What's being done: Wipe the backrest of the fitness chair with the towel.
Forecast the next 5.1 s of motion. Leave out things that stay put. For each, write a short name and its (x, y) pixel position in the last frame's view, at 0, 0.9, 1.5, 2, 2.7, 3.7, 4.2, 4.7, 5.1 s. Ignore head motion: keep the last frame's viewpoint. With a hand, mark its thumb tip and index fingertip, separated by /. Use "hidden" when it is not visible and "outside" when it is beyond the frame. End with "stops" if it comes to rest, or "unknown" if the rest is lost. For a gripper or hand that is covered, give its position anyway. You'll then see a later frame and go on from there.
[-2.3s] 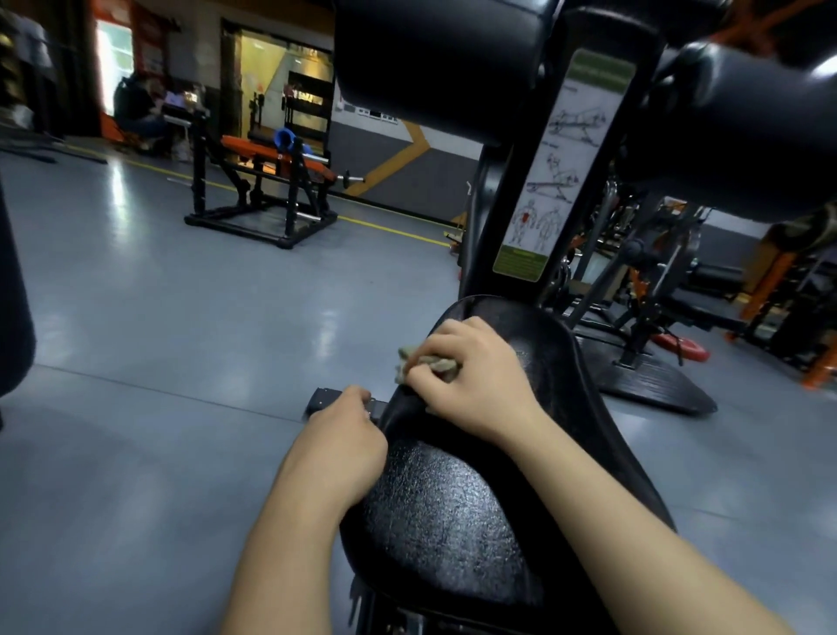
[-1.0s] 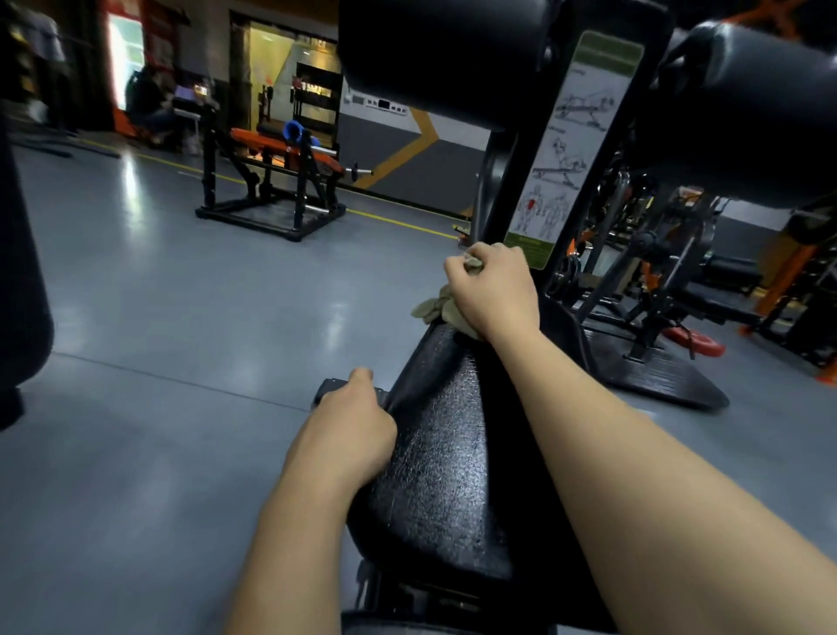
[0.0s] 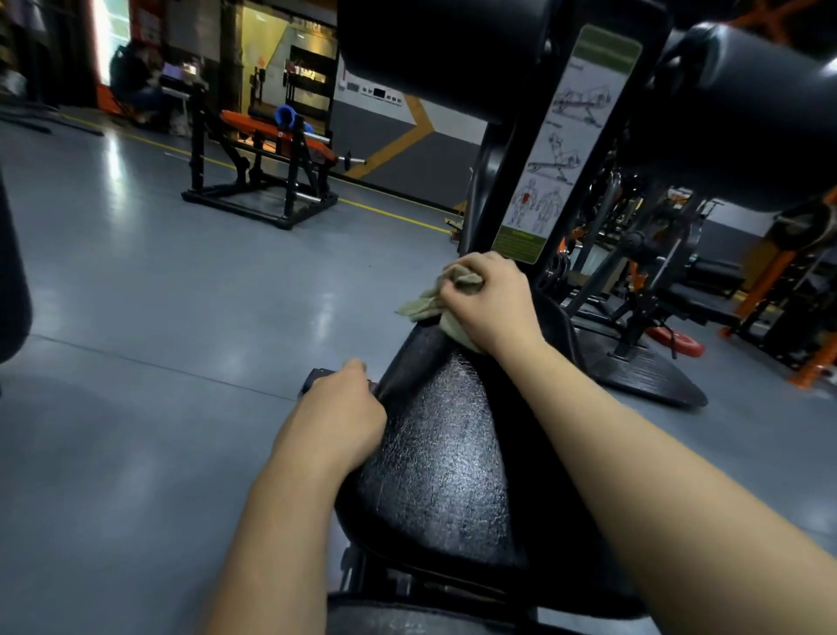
green towel: (442, 300) (516, 288) (493, 289) (457, 301) (500, 298) (396, 325) (430, 308) (538, 312) (598, 375)
left hand: (355, 389)/(364, 373) (395, 360)/(385, 397) (392, 360)/(384, 401) (395, 359)/(386, 402) (393, 359)/(384, 402) (389, 358)/(385, 395) (387, 361)/(389, 394) (394, 359)/(396, 387) (385, 363)/(387, 378)
right hand: (449, 285)/(446, 281) (517, 289)/(535, 274) (504, 294)/(503, 268) (470, 298)/(468, 277) (516, 301)/(520, 280) (401, 319)/(415, 294) (428, 309)/(455, 289) (536, 328)/(566, 326) (599, 373)/(612, 377)

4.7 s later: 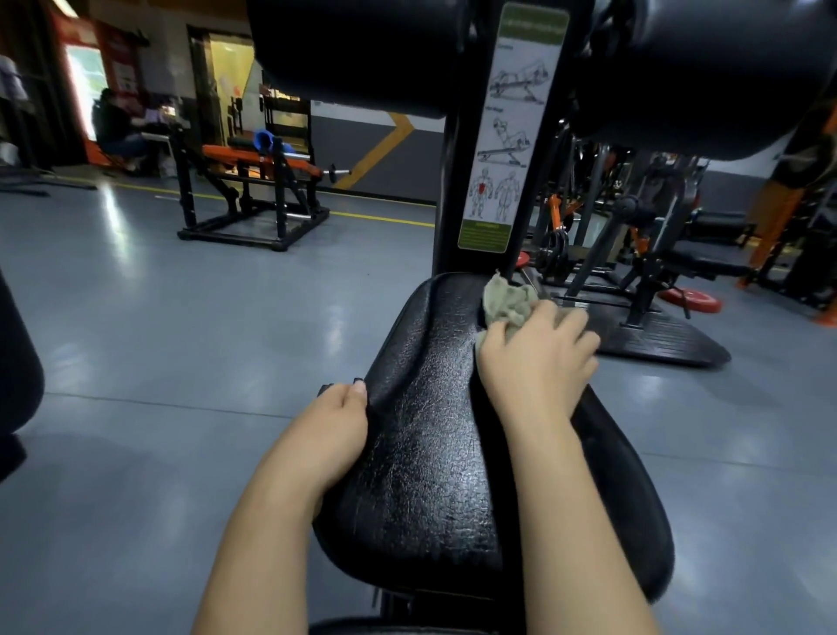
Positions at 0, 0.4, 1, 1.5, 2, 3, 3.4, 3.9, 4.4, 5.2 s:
green towel: (507, 304) (580, 358) (527, 344) (385, 362) (411, 295) (427, 283) (433, 279) (437, 298) (505, 275) (489, 272)
left hand: (361, 375)/(375, 401) (356, 380)/(366, 393) (357, 378)/(357, 400) (343, 376)/(355, 409) (363, 357)/(357, 398) (342, 351)/(374, 415) (360, 327)/(369, 378) (367, 342)/(350, 368) (374, 358)/(361, 380) (373, 357)/(365, 382)
right hand: (506, 320)/(539, 313) (580, 357)/(596, 357) (539, 373)/(555, 324) (394, 360)/(384, 329) (414, 302)/(415, 292) (433, 287)/(434, 275) (423, 258)/(446, 262) (393, 268)/(414, 255) (509, 250)/(537, 256) (484, 256)/(508, 257)

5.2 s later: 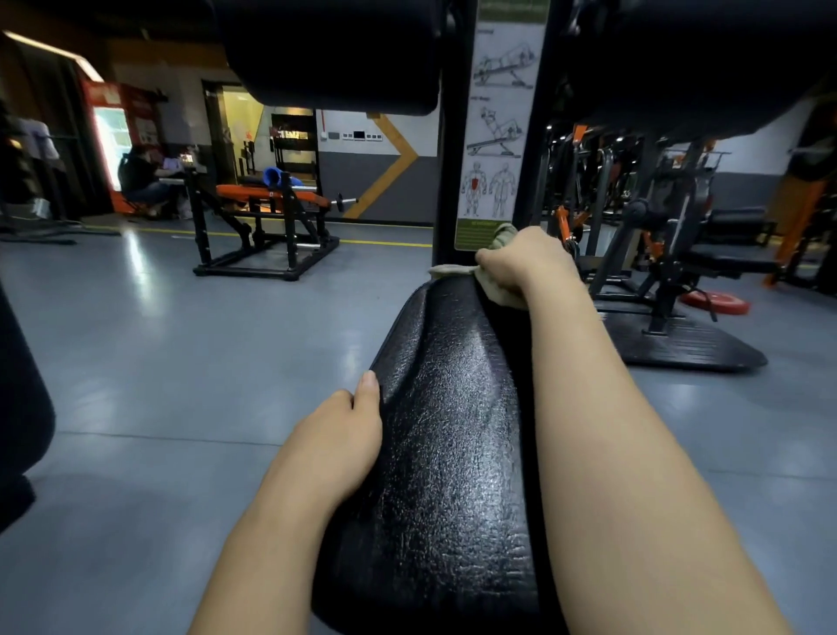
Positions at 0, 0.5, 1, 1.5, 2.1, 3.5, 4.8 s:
green towel: (490, 272) (458, 268) (446, 269) (414, 270) (406, 277) (417, 269) (575, 325)
right hand: (483, 255)/(509, 255) (457, 256)/(482, 264) (454, 264)/(471, 263) (410, 275)/(423, 267) (407, 268)/(422, 264) (410, 262)/(426, 261) (569, 328)/(581, 342)

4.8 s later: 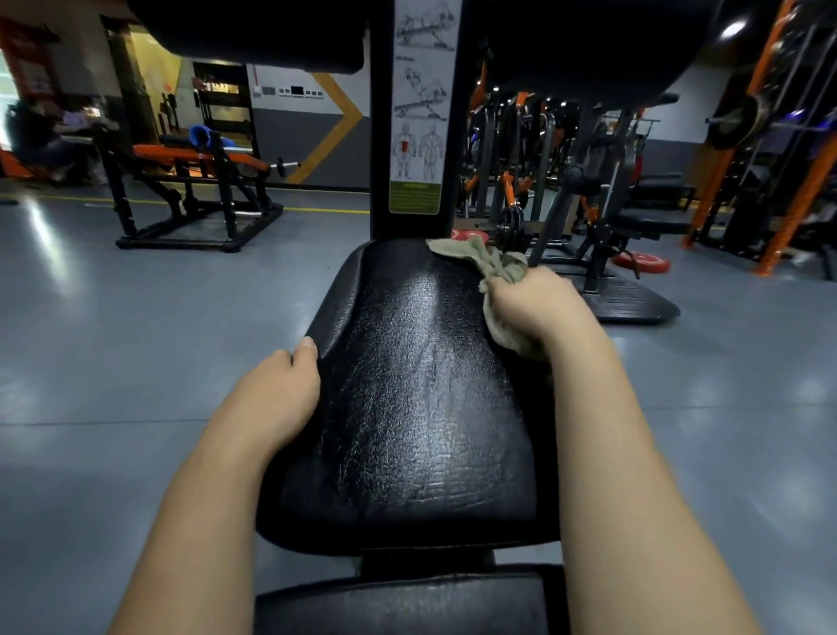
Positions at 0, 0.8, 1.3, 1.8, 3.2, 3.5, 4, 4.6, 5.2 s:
green towel: (497, 279) (526, 334) (525, 328) (503, 304) (500, 322) (496, 306) (544, 360) (551, 363) (547, 357)
right hand: (491, 282)/(504, 295) (522, 315)/(530, 327) (517, 300)/(520, 321) (501, 285)/(523, 294) (504, 292)/(520, 292) (493, 275)/(493, 261) (549, 345)/(556, 357) (550, 359)/(559, 363) (559, 353)/(569, 358)

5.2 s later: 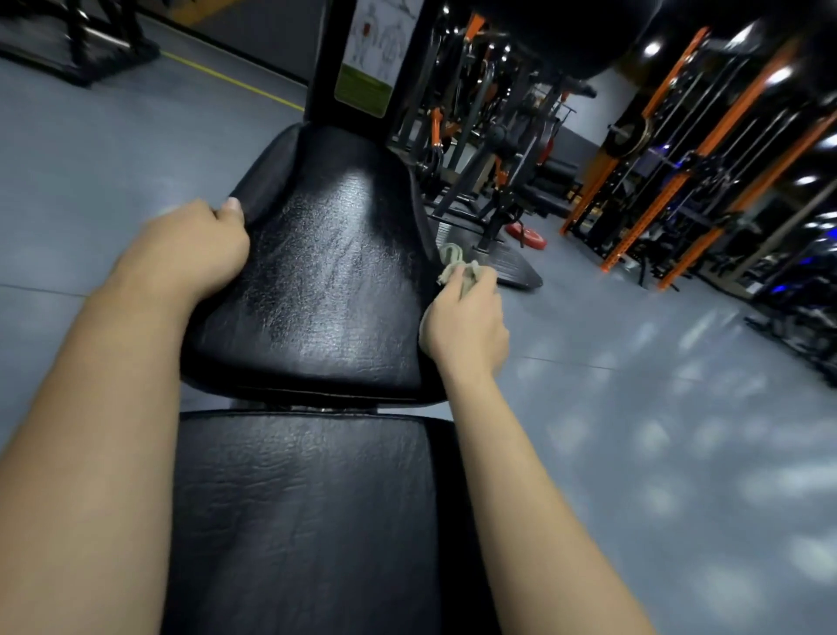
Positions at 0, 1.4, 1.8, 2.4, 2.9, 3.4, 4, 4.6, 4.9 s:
green towel: (455, 271) (458, 371) (464, 331) (456, 267) (458, 232) (466, 309) (433, 180) (417, 190) (347, 152)
left hand: (229, 198)/(201, 221) (237, 201)/(209, 224) (240, 201)/(211, 223) (238, 200)/(212, 228) (234, 199)/(209, 227) (241, 199)/(213, 227) (245, 199)/(221, 230) (242, 195)/(229, 231) (333, 254)/(318, 115)
right hand: (466, 267)/(471, 276) (487, 325)/(477, 347) (473, 296)/(481, 314) (455, 259)/(470, 276) (456, 219)/(459, 244) (465, 305)/(476, 303) (435, 170)/(436, 198) (402, 173)/(405, 186) (373, 123)/(380, 101)

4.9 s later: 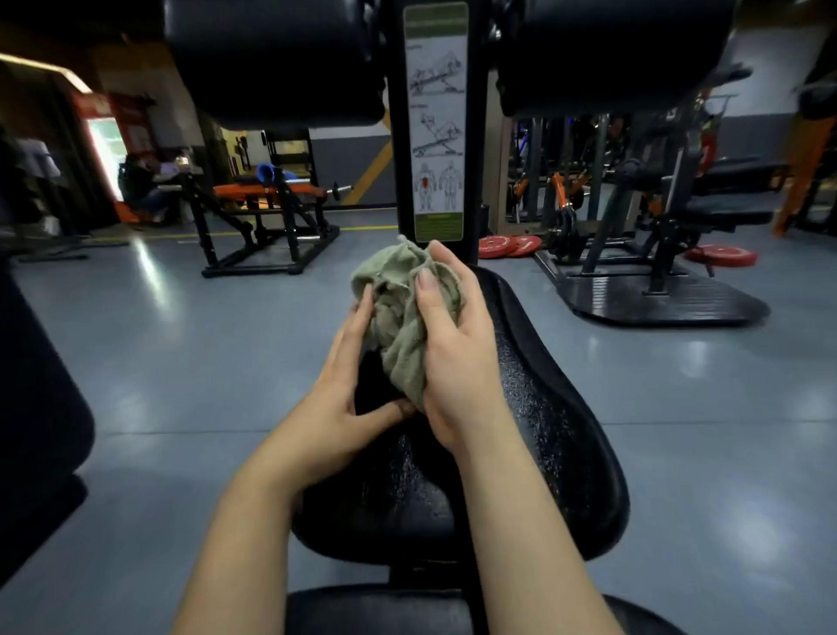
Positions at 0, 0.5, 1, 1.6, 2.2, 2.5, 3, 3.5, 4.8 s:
green towel: (403, 308) (413, 276) (413, 288) (387, 281) (379, 275) (352, 314) (354, 318) (364, 297) (382, 284)
left hand: (414, 400)/(373, 287) (366, 270)/(363, 266) (427, 293)/(425, 275) (401, 277)/(397, 278) (394, 280)/(397, 273) (351, 318)/(339, 341) (361, 319)/(352, 336) (370, 299)/(369, 300) (385, 286)/(382, 279)
right hand: (416, 277)/(422, 253) (477, 284)/(472, 289) (432, 324)/(443, 294) (473, 327)/(527, 322) stops

